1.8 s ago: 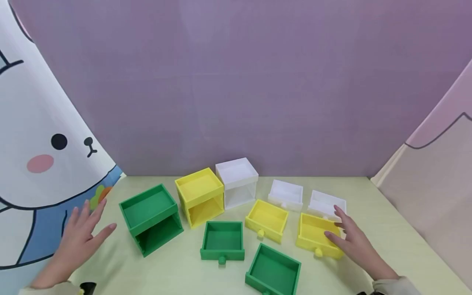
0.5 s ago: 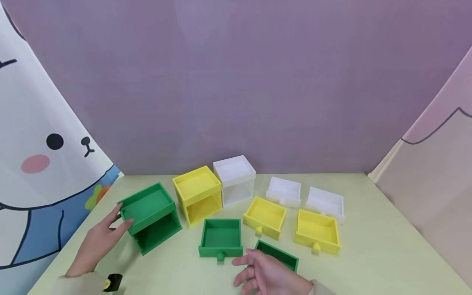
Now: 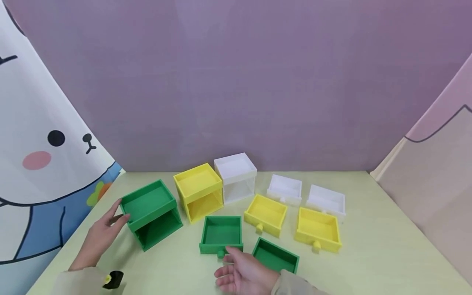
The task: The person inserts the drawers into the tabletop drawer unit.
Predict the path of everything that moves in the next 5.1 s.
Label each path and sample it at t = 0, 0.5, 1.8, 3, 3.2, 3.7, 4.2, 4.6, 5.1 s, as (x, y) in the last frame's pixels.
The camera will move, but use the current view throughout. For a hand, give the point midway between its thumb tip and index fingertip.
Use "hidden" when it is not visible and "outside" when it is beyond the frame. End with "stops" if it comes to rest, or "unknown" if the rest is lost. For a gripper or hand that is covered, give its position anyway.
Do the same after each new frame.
green drawer with knob: (221, 235) (222, 235) (203, 238) (169, 242) (167, 242) (165, 242) (165, 240) stops
right hand: (220, 261) (217, 259) (199, 257) (169, 257) (168, 256) (166, 256) (167, 255) (168, 254) (170, 251)

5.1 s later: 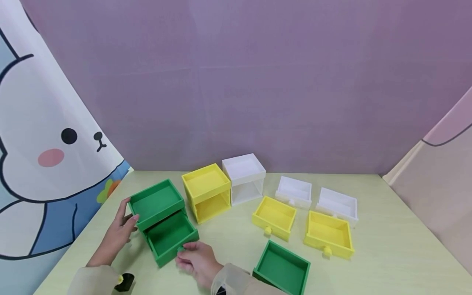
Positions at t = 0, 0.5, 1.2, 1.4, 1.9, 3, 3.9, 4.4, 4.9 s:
green drawer with knob: (282, 268) (282, 268) (282, 268) (282, 268) (282, 268) (282, 268) (281, 263) (282, 257) (283, 256)
right hand: (177, 251) (175, 247) (173, 244) (173, 242) (172, 238) (210, 267) (270, 294) (279, 290) (281, 285)

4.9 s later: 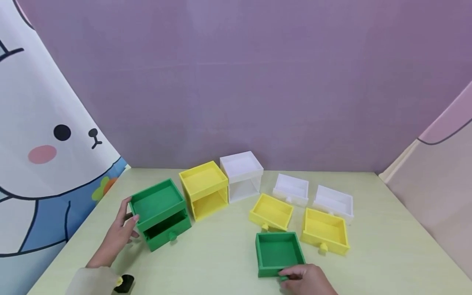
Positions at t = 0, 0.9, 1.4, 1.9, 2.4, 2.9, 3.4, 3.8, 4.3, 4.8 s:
green drawer with knob: (280, 254) (270, 258) (259, 248) (240, 237) (218, 235) (202, 232) (188, 233) (178, 236) (174, 239) (174, 239)
right hand: (278, 282) (280, 280) (270, 269) (251, 257) (230, 252) (213, 249) (198, 250) (187, 255) (180, 258) (179, 258)

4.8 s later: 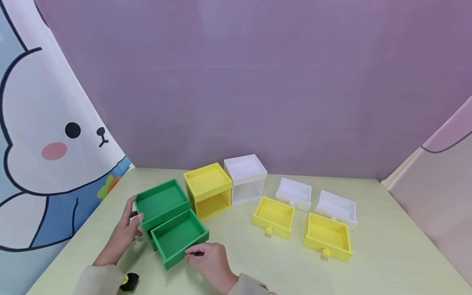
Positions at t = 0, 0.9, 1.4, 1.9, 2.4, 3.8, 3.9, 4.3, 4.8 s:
green drawer with knob: (179, 238) (174, 237) (175, 236) (175, 237) (174, 235) (173, 230) stops
right hand: (182, 257) (173, 257) (176, 254) (176, 256) (175, 255) (175, 246) (176, 245) (172, 241) (170, 237)

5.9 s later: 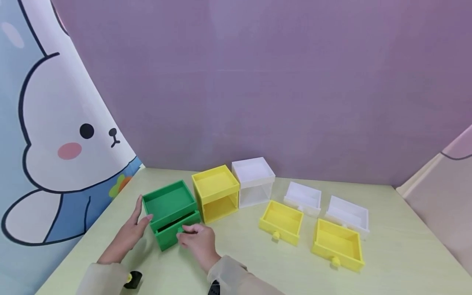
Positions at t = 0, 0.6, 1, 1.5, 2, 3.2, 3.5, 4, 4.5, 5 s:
green drawer with knob: (177, 226) (176, 225) (175, 224) (190, 214) stops
yellow drawer with knob: (281, 221) (281, 221) (281, 221) (281, 221) (281, 221) (281, 221) (281, 220) (281, 219) (278, 219) (262, 222)
left hand: (144, 203) (144, 203) (145, 202) (144, 202) (151, 176) (196, 182) (196, 183) stops
right hand: (175, 232) (174, 230) (175, 227) (212, 234) (269, 241) (273, 239) (275, 239) (272, 234) (271, 232) (259, 234)

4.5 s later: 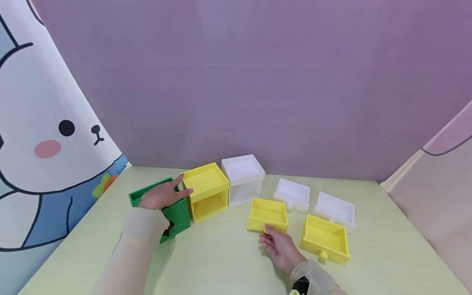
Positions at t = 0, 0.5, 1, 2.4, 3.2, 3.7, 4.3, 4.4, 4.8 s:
yellow drawer with knob: (268, 216) (252, 220) (230, 218) (217, 219) (216, 218) (215, 217) stops
right hand: (261, 229) (249, 232) (230, 235) (217, 235) (216, 235) (218, 233) stops

